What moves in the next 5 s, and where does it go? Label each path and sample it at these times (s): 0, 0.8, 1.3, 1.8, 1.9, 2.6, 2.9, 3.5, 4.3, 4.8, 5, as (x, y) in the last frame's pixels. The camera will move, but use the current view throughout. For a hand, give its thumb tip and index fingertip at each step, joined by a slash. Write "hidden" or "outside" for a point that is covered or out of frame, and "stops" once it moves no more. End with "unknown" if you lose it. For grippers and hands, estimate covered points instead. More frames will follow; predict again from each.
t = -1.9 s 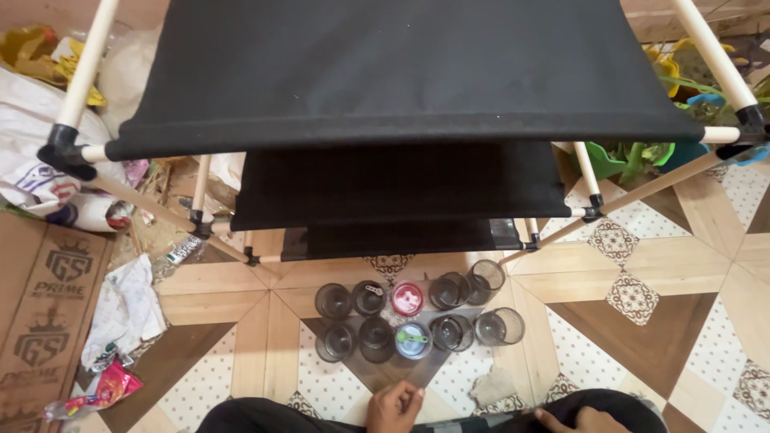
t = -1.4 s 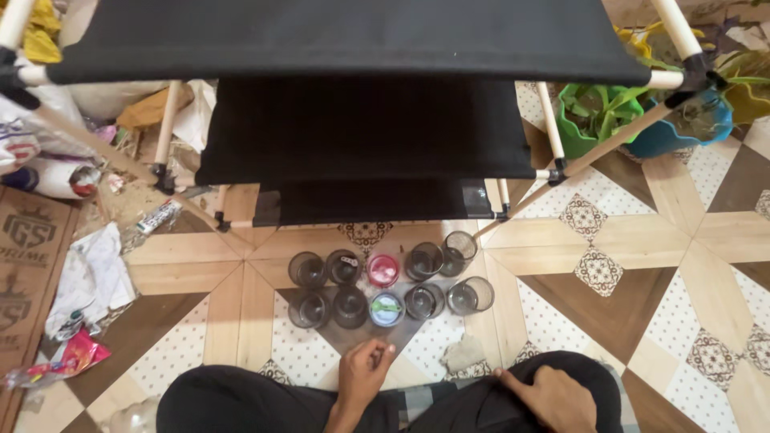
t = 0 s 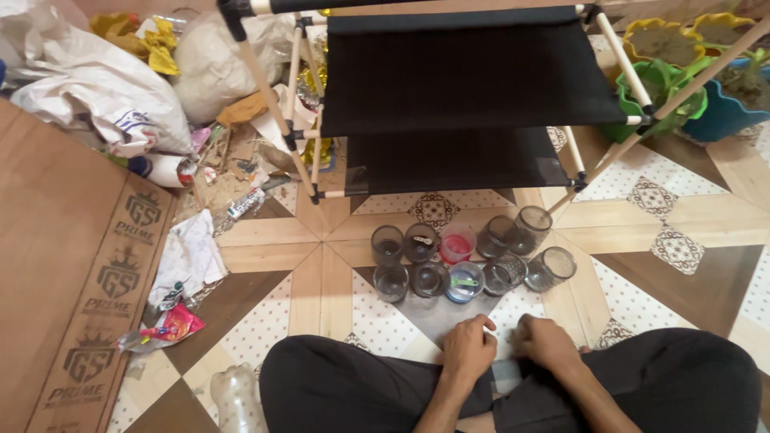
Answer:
small grey cloth: (523, 324) (457, 155) (407, 153) (359, 151) (325, 164) hidden hidden (490, 143) (410, 72) (449, 72) (428, 71)
left hand: (492, 332)/(490, 328) (503, 350)/(504, 339) (501, 351)/(507, 337) (501, 349)/(504, 340) (500, 349)/(503, 343) (502, 353)/(507, 339) (500, 346)/(504, 334) (502, 341)/(505, 330) (497, 340)/(499, 329) stops
right hand: (524, 340)/(527, 328) (457, 171)/(455, 154) (470, 144)/(470, 137) (380, 157)/(373, 147) (338, 166)/(333, 152) (500, 126)/(506, 123) (371, 133)/(372, 114) (500, 153)/(482, 136) (421, 98)/(409, 77) (487, 86)/(451, 70) (592, 84)/(591, 82)

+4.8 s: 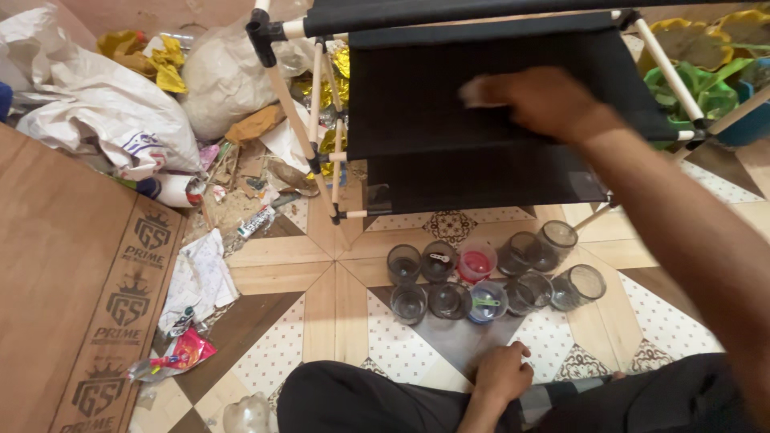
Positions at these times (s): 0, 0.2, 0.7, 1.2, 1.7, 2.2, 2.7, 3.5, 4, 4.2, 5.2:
small grey cloth: (475, 93) (452, 93) (394, 93) (337, 94) (503, 97) (626, 274) (629, 345) (654, 355) stops
smoky textured jar: (577, 286) (577, 286) (577, 286) (577, 286) (577, 286) (577, 286) (577, 286) (577, 286) (588, 286) (589, 285) (556, 348)
left hand: (525, 366)/(525, 354) (525, 367)/(524, 355) (529, 367)/(525, 356) (533, 364)/(529, 354) (532, 369)/(527, 355) (533, 369)/(528, 354) (529, 370)/(522, 354) (531, 373)/(524, 357) (533, 373)/(527, 357) (533, 372)/(526, 356) (559, 357)/(534, 322)
right hand: (515, 107)/(476, 90) (623, 99)/(621, 97) (538, 70)/(541, 68) (352, 110)/(334, 106) (511, 113)/(484, 103) (637, 272)/(627, 260) (629, 331)/(619, 328) (590, 316)/(613, 257) (585, 307)/(598, 256) (585, 305)/(598, 255) (539, 373)/(551, 301)

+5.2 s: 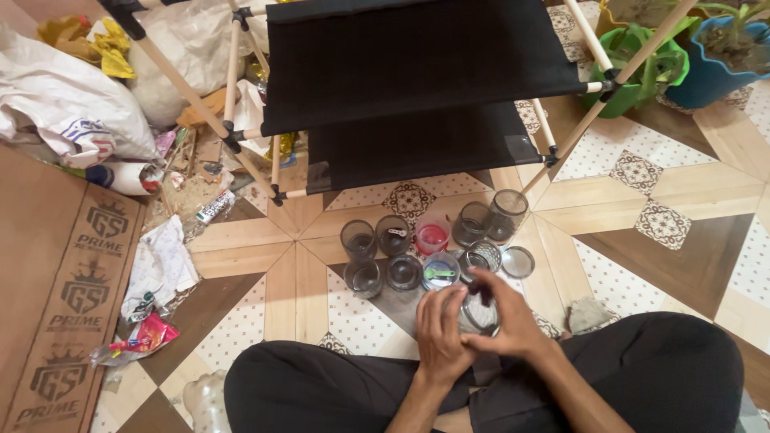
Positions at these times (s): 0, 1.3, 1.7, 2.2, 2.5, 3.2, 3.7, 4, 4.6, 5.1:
smoky textured jar: (479, 310) (449, 305) (455, 304) (445, 304) (446, 304) (440, 306) stops
dark round jar lid: (517, 261) (512, 263) (525, 262) (462, 286) (459, 287) (458, 298) (455, 305) stops
left hand: (484, 320)/(455, 287) (473, 316)/(429, 277) (478, 318)/(436, 277) (469, 310)/(429, 272) (467, 312)/(431, 277) (456, 328)/(439, 277) (452, 332)/(438, 279) stops
right hand: (467, 336)/(478, 267) (504, 274)/(522, 245) (510, 273)/(533, 251) (467, 306)/(476, 278) (461, 310)/(457, 267) (463, 325)/(453, 275) (470, 328)/(448, 279) stops

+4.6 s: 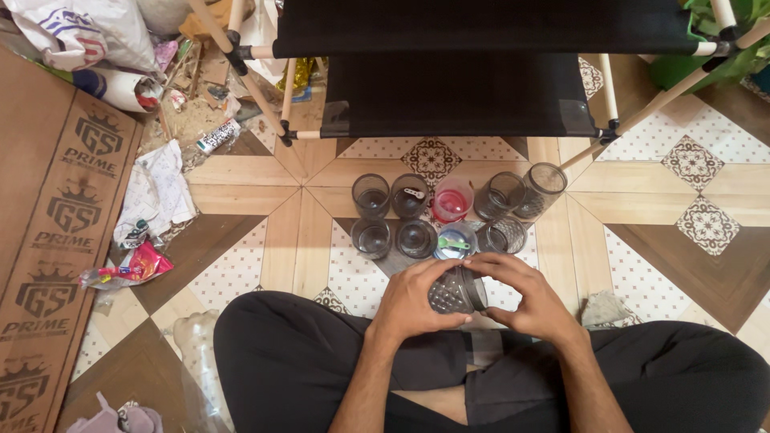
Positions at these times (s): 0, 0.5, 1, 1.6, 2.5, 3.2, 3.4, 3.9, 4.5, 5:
smoky textured jar: (452, 292) (453, 292) (453, 292) (454, 294) (456, 296) (462, 288) (457, 290) (465, 295) (465, 296) (451, 272)
dark round jar lid: (474, 289) (474, 288) (475, 286) (476, 288) (478, 283) (482, 276) (476, 277) (479, 274) (481, 277) (460, 259)
left hand: (468, 320)/(459, 260) (468, 320)/(458, 260) (467, 319)/(458, 259) (465, 319)/(460, 259) (475, 313)/(458, 260) (469, 310)/(466, 257) (470, 310)/(462, 255) (467, 316)/(467, 260) (478, 321)/(462, 262) (474, 291)/(436, 244)
right hand: (488, 314)/(467, 264) (488, 316)/(469, 262) (482, 319)/(469, 256) (475, 317)/(474, 260) (466, 291)/(476, 258) (476, 283)/(478, 247) (468, 285)/(472, 250) (469, 272)/(479, 265) (470, 286)/(475, 262) (499, 265)/(476, 247)

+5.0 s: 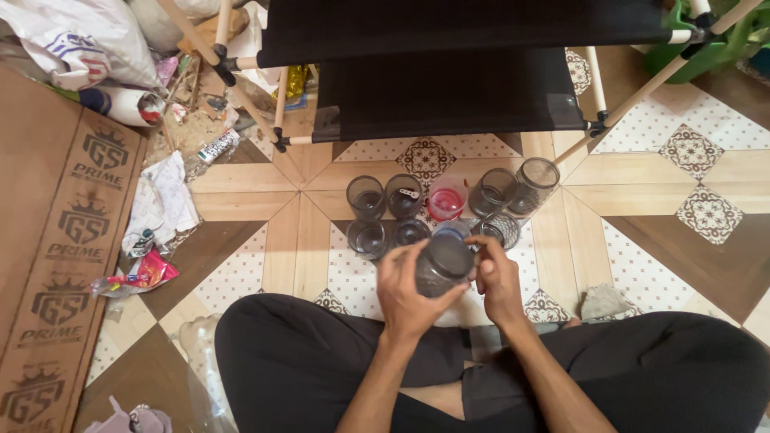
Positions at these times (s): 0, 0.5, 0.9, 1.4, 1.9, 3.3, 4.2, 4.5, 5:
smoky textured jar: (440, 269) (367, 123) hidden hidden hidden hidden hidden hidden hidden
dark round jar lid: (449, 256) (369, 104) hidden hidden hidden hidden hidden hidden hidden
smoky textured jar: (494, 232) (494, 232) (494, 232) (494, 232) (494, 232) (501, 237) (468, 271) (463, 275) (489, 241)
dark round jar lid: hidden hidden hidden hidden hidden hidden (445, 277) (451, 276) (430, 243)
left hand: (463, 287)/(424, 243) (408, 135)/(346, 107) (377, 45)/(355, 30) (370, 43)/(351, 30) (407, 256)/(403, 251) (427, 262)/(424, 258) (419, 258)/(446, 245) (429, 257)/(453, 241) (400, 236)/(422, 214)
right hand: (487, 261)/(466, 244) (474, 246)/(445, 254) (447, 261)/(439, 274) (441, 262)/(439, 275) (434, 270)/(437, 275) (480, 259)/(503, 232) (452, 307)/(462, 252) (451, 312)/(462, 242) (474, 275)/(490, 224)

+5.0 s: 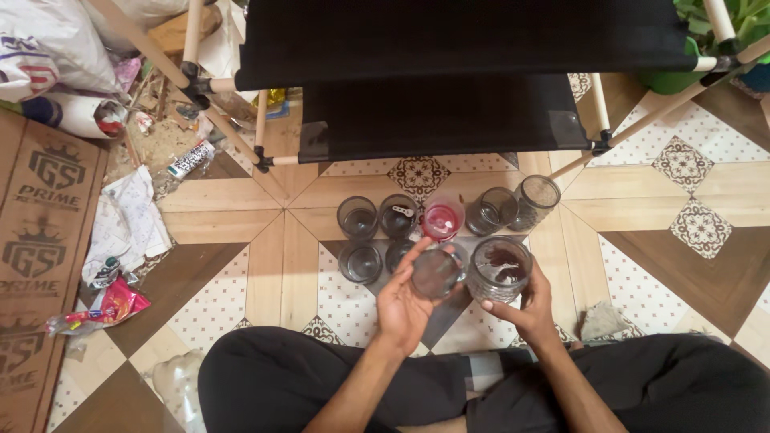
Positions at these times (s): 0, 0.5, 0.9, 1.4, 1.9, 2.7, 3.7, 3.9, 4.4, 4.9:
smoky textured jar: (499, 269) (475, 294) (474, 301) (474, 300) (475, 299) (478, 308) (461, 337) (464, 337) (451, 315) (464, 325)
dark round jar lid: (438, 272) (441, 283) (440, 288) (442, 285) (442, 284) (447, 295) (439, 310) (441, 314) (417, 299) (439, 314)
left hand: (407, 266)/(429, 241) (447, 299)/(436, 256) (456, 306)/(443, 261) (452, 301)/(443, 263) (456, 303)/(445, 263) (454, 323)/(455, 272) (451, 310)/(454, 291) (454, 315)/(458, 296) (434, 289)/(428, 276) (457, 306)/(448, 289)
right hand: (484, 305)/(499, 250) (461, 321)/(476, 266) (460, 332)/(473, 273) (459, 329)/(475, 272) (460, 330)/(476, 273) (466, 339)/(475, 283) (476, 333)/(448, 320) (484, 318)/(450, 317) (462, 320)/(454, 282) (476, 294)/(458, 304)

